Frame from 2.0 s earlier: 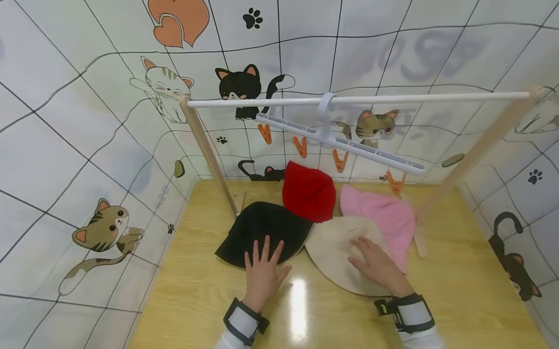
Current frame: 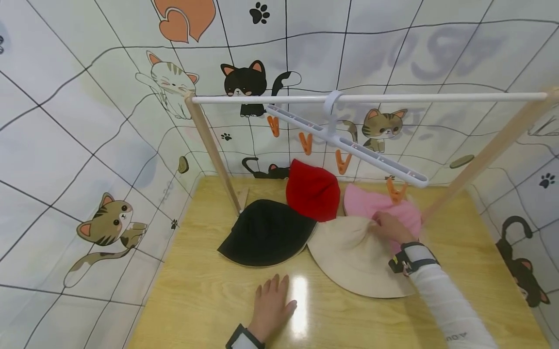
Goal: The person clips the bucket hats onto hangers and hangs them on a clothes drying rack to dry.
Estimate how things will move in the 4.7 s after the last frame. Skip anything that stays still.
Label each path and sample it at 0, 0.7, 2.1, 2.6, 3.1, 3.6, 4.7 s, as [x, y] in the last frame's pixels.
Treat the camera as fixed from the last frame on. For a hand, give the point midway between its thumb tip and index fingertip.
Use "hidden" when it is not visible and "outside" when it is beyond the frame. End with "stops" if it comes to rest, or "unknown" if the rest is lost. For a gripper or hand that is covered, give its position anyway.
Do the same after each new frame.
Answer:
cream bucket hat: [356, 255] [359, 254] [379, 235] [396, 238] [401, 243] [394, 250] [393, 246]
left hand: [295, 290] [296, 291] [319, 257] [349, 224] [386, 197] [398, 197] [397, 194]
right hand: [376, 226] [372, 218] [391, 213] [400, 210] [399, 208] [388, 220] [386, 204]

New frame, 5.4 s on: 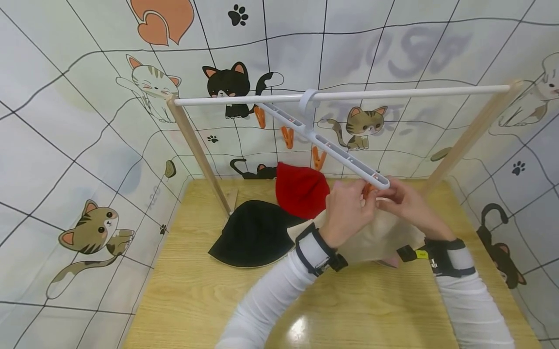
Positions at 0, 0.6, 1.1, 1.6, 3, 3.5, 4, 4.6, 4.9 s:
cream bucket hat: [374, 236] [374, 235] [374, 235] [367, 226] [356, 220] [358, 220] stops
pink bucket hat: [391, 260] [391, 260] [391, 260] [391, 260] [378, 235] [386, 231] [397, 224] [407, 213] [412, 215]
left hand: [377, 190] [375, 193] [372, 196] [364, 196] [352, 193] stops
right hand: [376, 194] [378, 194] [380, 198] [398, 203] [396, 210] [401, 205] [418, 197] [427, 189] [441, 192]

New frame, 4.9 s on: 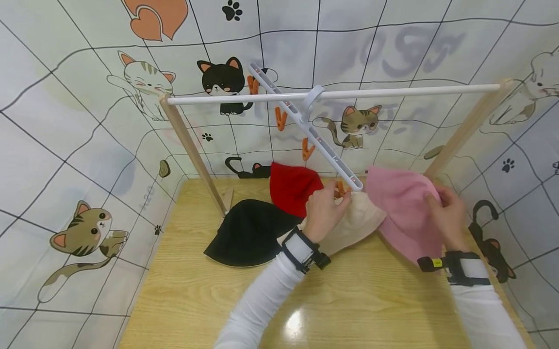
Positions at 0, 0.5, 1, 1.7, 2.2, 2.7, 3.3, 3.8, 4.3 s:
cream bucket hat: [356, 219] [353, 220] [353, 220] [350, 226] [355, 225] [365, 227] [377, 227] [376, 228] [378, 216]
pink bucket hat: [406, 213] [413, 223] [423, 236] [432, 257] [431, 285] [419, 300] [385, 291] [360, 284] [349, 273]
white hanger with orange clips: [306, 125] [305, 124] [305, 123] [306, 122] [313, 122] [326, 123] [346, 119] [350, 118] [352, 117]
left hand: [349, 191] [349, 191] [351, 192] [358, 187] [369, 184] [382, 188] [394, 190] stops
right hand: [434, 189] [445, 201] [461, 212] [468, 245] [466, 275] [448, 293] [406, 283] [371, 269] [359, 243]

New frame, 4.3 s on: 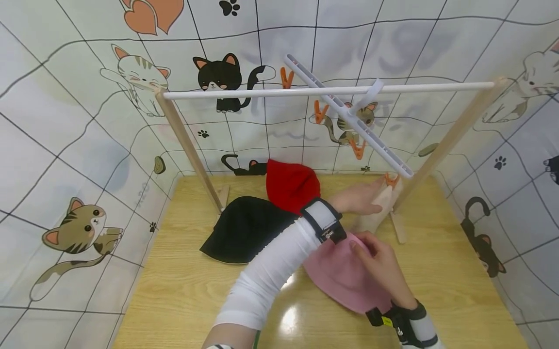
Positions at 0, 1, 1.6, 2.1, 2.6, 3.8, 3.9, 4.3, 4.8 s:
cream bucket hat: [374, 215] [380, 200] stops
pink bucket hat: [344, 272] [331, 254] [313, 253] [315, 238] [329, 222] [348, 209] [346, 209] [341, 209] [340, 206]
left hand: [387, 191] [344, 155] [357, 143] [364, 142] [364, 141] [361, 140] stops
right hand: [354, 241] [349, 235] [326, 231] [330, 210] [345, 183] [368, 174] [367, 174] [359, 171] [362, 166]

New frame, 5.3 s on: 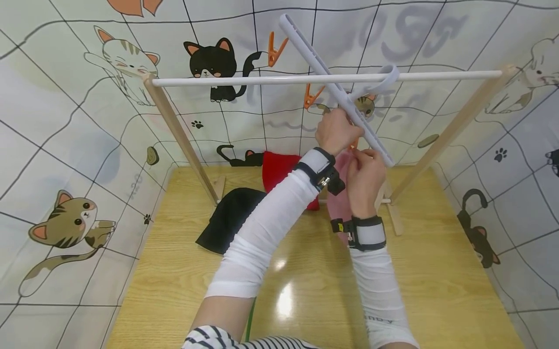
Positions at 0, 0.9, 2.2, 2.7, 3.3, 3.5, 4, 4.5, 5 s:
red bucket hat: [279, 171] [279, 171] [279, 171] [279, 171] [279, 171] [279, 171] [279, 171] [286, 182] [289, 181]
white hanger with orange clips: [345, 100] [343, 103] [345, 107] [345, 107] [347, 105] [346, 104] [347, 107] [346, 113] [345, 118]
left hand: [359, 127] [357, 129] [324, 166] [296, 187] [273, 197] [265, 203] [262, 205] [267, 192] [266, 176]
right hand: [359, 151] [359, 154] [350, 160] [321, 132] [321, 101] [319, 92] [319, 91] [317, 102] [313, 110]

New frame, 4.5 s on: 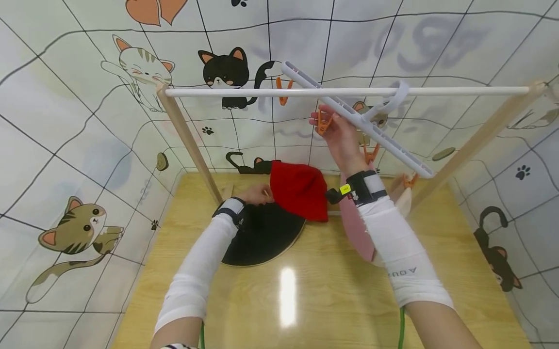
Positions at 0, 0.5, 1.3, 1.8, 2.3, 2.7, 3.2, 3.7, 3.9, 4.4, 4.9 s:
red bucket hat: [299, 190] [301, 188] [307, 189] [311, 191] [304, 191] [309, 192] [316, 206] [304, 225] [304, 225] [313, 231] [317, 232]
left hand: [276, 199] [275, 183] [280, 163] [289, 170] [281, 176] [282, 176] [275, 195] [258, 219] [259, 221] [289, 218] [290, 214]
right hand: [330, 109] [326, 117] [327, 123] stops

